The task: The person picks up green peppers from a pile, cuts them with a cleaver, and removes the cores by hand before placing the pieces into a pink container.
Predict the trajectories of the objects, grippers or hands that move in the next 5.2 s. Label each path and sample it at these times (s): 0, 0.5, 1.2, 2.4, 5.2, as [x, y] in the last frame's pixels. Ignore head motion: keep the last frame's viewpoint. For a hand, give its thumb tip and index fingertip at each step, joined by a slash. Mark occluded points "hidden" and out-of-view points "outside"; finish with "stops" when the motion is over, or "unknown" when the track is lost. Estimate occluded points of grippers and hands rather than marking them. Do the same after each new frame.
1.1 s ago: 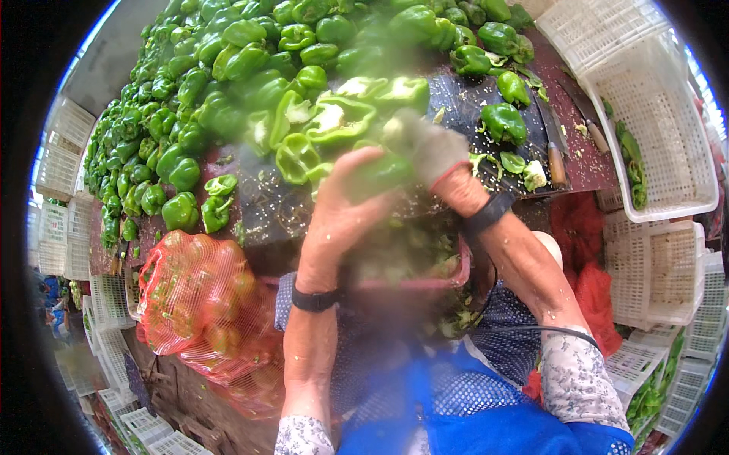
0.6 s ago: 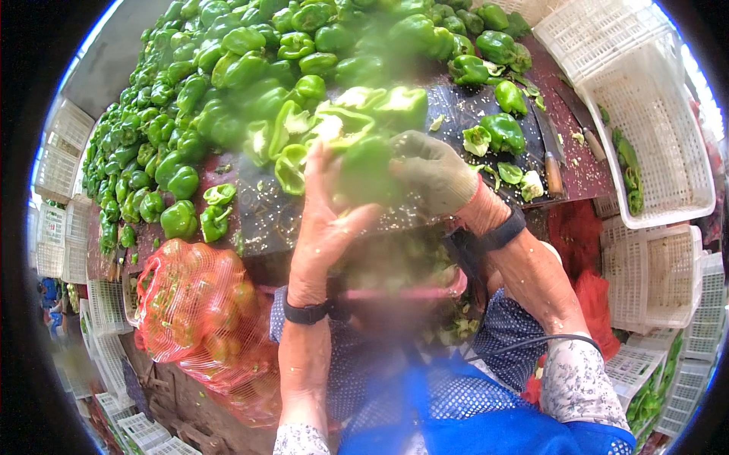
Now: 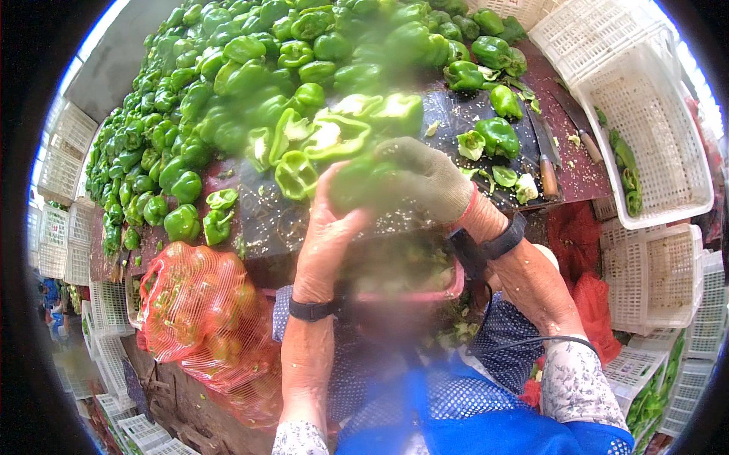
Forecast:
large green bell pepper: [364, 185] [363, 185] [384, 185] [366, 155] [673, 354]
cleaver with wooden handle: [543, 146] [543, 146] [540, 135] [353, 181] [434, 146]
left hand: [373, 204]/[348, 155] [363, 194]/[347, 157] [378, 190]/[373, 159] [335, 174]/[345, 161] [353, 173]/[356, 157]
right hand: [384, 177]/[378, 154] [388, 184]/[384, 160] [540, 157]/[544, 151] [421, 221]/[399, 190] [674, 355]/[682, 349]

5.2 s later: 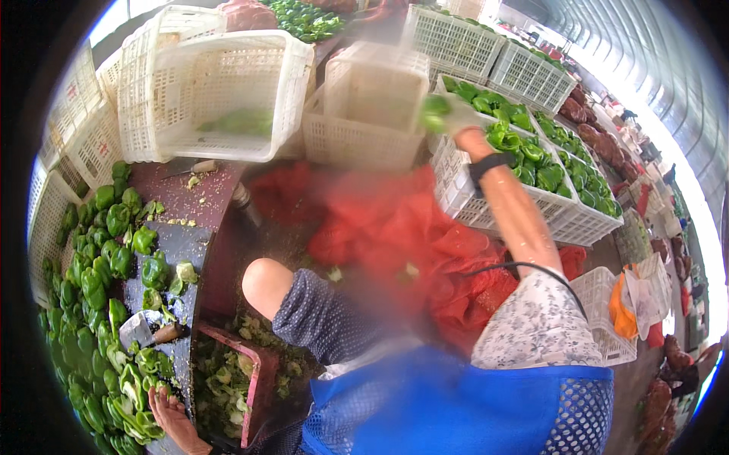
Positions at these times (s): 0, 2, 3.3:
large green bell pepper: [435, 114] [167, 434] [159, 389]
left hand: [157, 391]/[151, 381] [181, 448]/[158, 442] [155, 406]/[144, 404]
right hand: [435, 113]/[435, 99] [177, 429]/[167, 429] [138, 332]/[114, 322]

